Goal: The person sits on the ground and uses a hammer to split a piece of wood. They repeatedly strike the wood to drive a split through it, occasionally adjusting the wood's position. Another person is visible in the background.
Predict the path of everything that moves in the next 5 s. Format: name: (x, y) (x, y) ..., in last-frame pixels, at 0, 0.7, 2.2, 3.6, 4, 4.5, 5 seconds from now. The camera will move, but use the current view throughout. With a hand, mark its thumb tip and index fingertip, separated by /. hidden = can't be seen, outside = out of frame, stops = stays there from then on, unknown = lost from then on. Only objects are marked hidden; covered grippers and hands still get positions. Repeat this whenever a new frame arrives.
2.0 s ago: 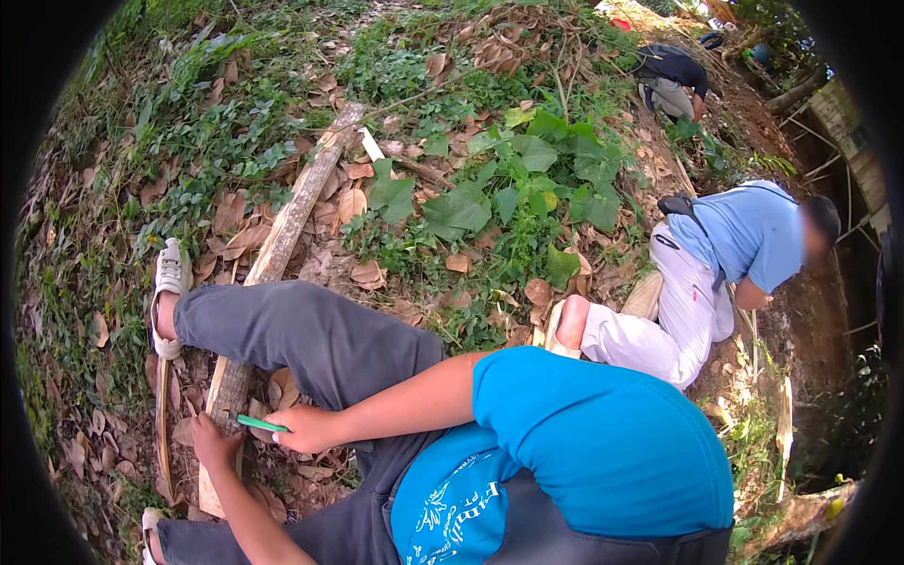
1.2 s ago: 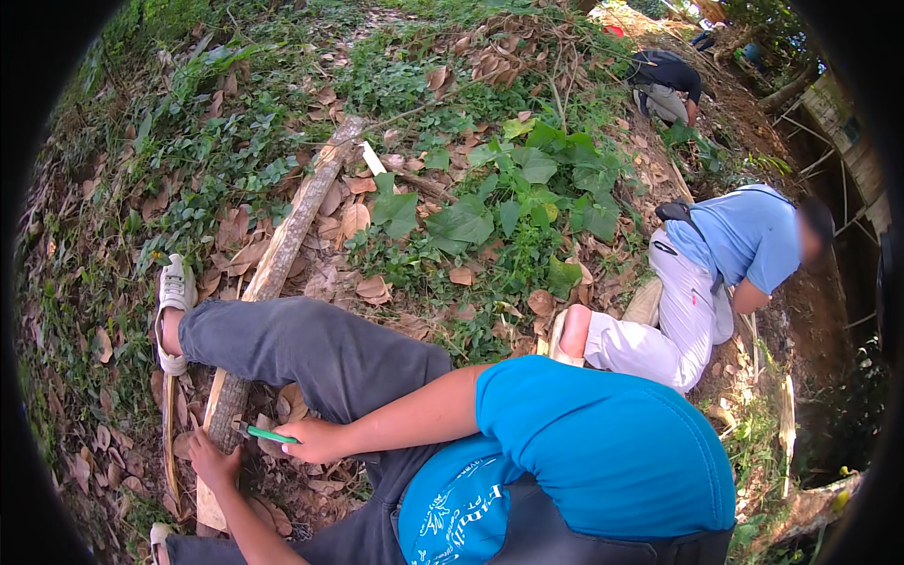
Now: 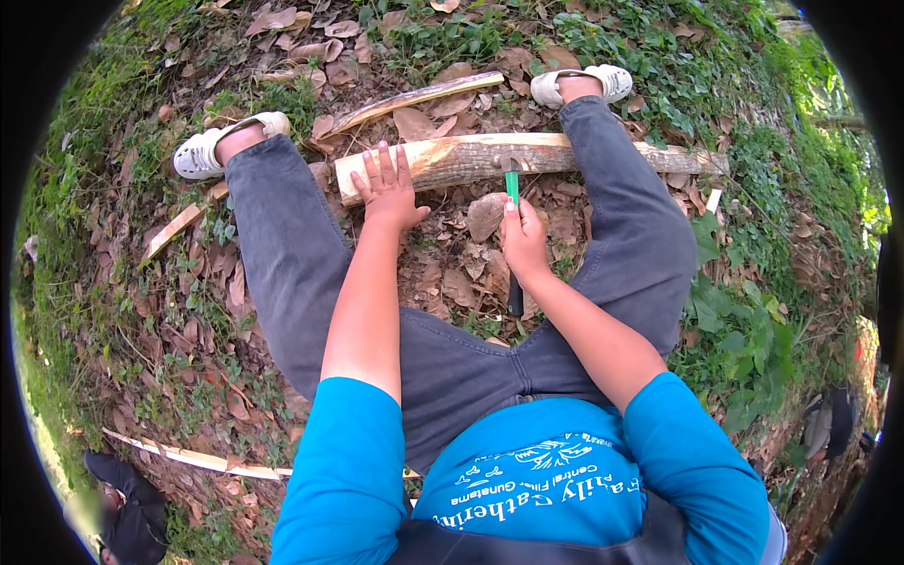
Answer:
green-handled claw hammer: (514, 223) (573, 173) (510, 203) (516, 185) (526, 172) (534, 175) (541, 174)
right hand: (508, 206)/(498, 203) (558, 176)/(538, 155) (500, 200)/(498, 203) (499, 182)/(499, 197) (509, 164)/(514, 188) stops

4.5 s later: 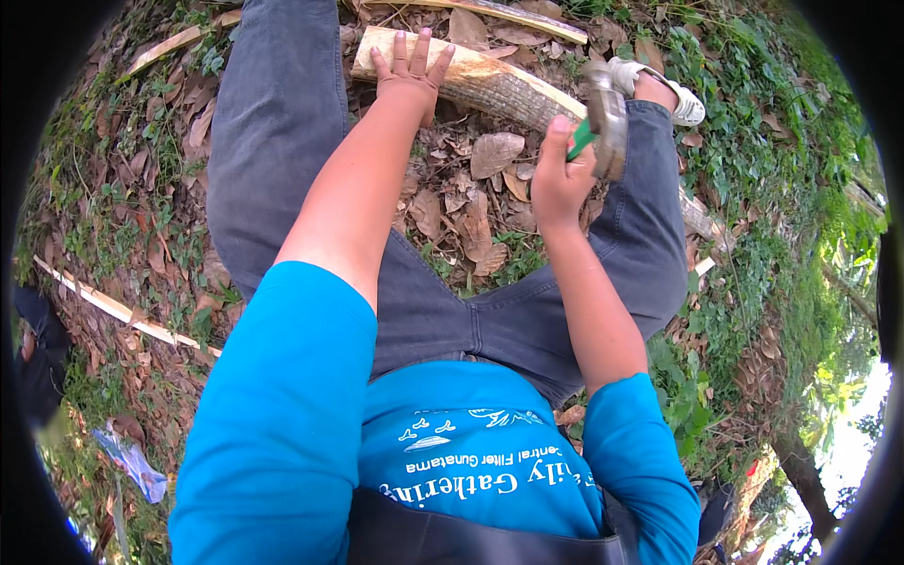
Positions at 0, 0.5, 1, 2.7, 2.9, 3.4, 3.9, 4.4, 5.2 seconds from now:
green-handled claw hammer: (575, 147) (582, 150) (540, 161) (558, 152) (592, 155) (643, 215) (629, 212) (620, 215) (610, 211)
long partly debarked log: (558, 110) (572, 118) (585, 126) (565, 113) (561, 112) (577, 149) (585, 159) stops
right hand: (553, 122)/(540, 145) (553, 117)/(539, 148) (528, 154)/(535, 168) (535, 146)/(539, 162) (568, 136)/(579, 162) (650, 176)/(642, 202) (640, 167)/(629, 190) (628, 169)/(617, 194) (609, 165)/(601, 193)

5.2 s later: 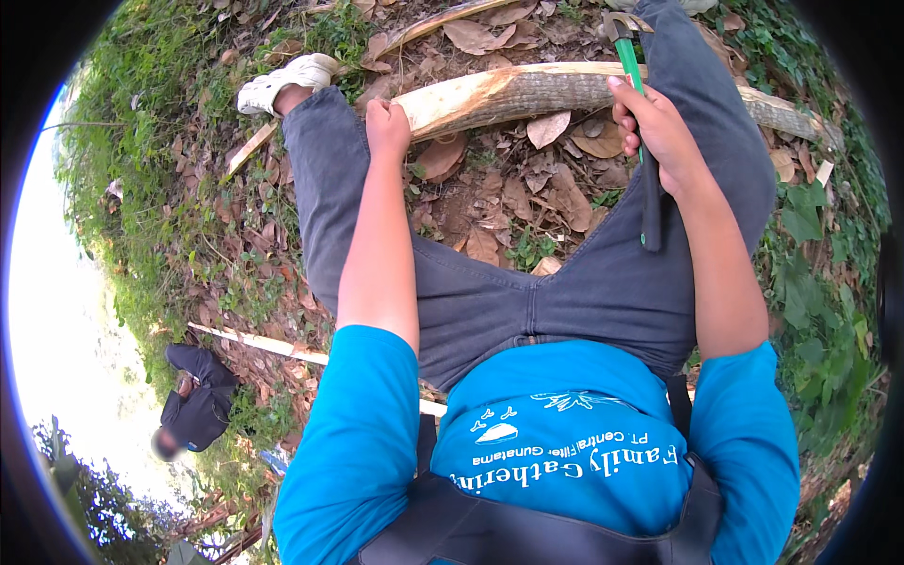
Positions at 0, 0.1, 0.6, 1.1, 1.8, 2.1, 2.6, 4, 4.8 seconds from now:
green-handled claw hammer: (643, 124) (642, 123) (648, 104) (634, 90) (626, 97) (626, 102) (625, 115) (476, 104) (474, 145)
long partly debarked log: (593, 86) (595, 85) (561, 84) (555, 83) (542, 84) (554, 86) (565, 93) (580, 107) (576, 113)
left hand: (393, 102)/(390, 108) (395, 94)/(390, 102) (403, 129)/(404, 132) (424, 124)/(424, 126) (417, 127)/(416, 121) (429, 123)/(426, 117) (423, 121)/(423, 115) (431, 115)/(427, 108) (434, 116)/(431, 110)
right hand: (610, 81)/(625, 112) (611, 82)/(626, 113) (622, 77)/(634, 110) (612, 74)/(627, 107) (606, 81)/(620, 112) (607, 82)/(620, 114) (595, 91)/(612, 120) (483, 145)/(476, 127) (483, 167)/(484, 153)

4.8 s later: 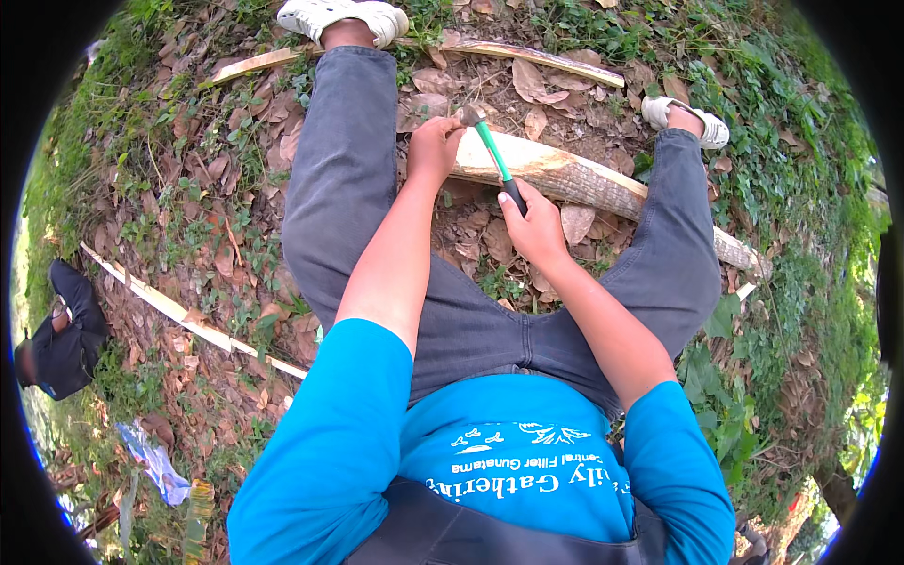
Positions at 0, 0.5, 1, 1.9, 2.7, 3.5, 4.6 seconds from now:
green-handled claw hammer: (504, 172) (506, 170) (510, 171) (519, 177) (516, 173) (524, 153) (540, 118)
left hand: (463, 127)/(462, 120) (473, 166)/(425, 141) (481, 176)/(439, 164) (486, 172)/(446, 163) (483, 175)/(444, 165) (487, 171)/(445, 163) (487, 168)/(444, 157)
right hand: (506, 195)/(507, 183) (506, 193)/(509, 176) (509, 192)/(515, 178) (521, 189)/(527, 165) (531, 186)/(531, 168) (520, 185)/(515, 164) (552, 141)/(555, 126)

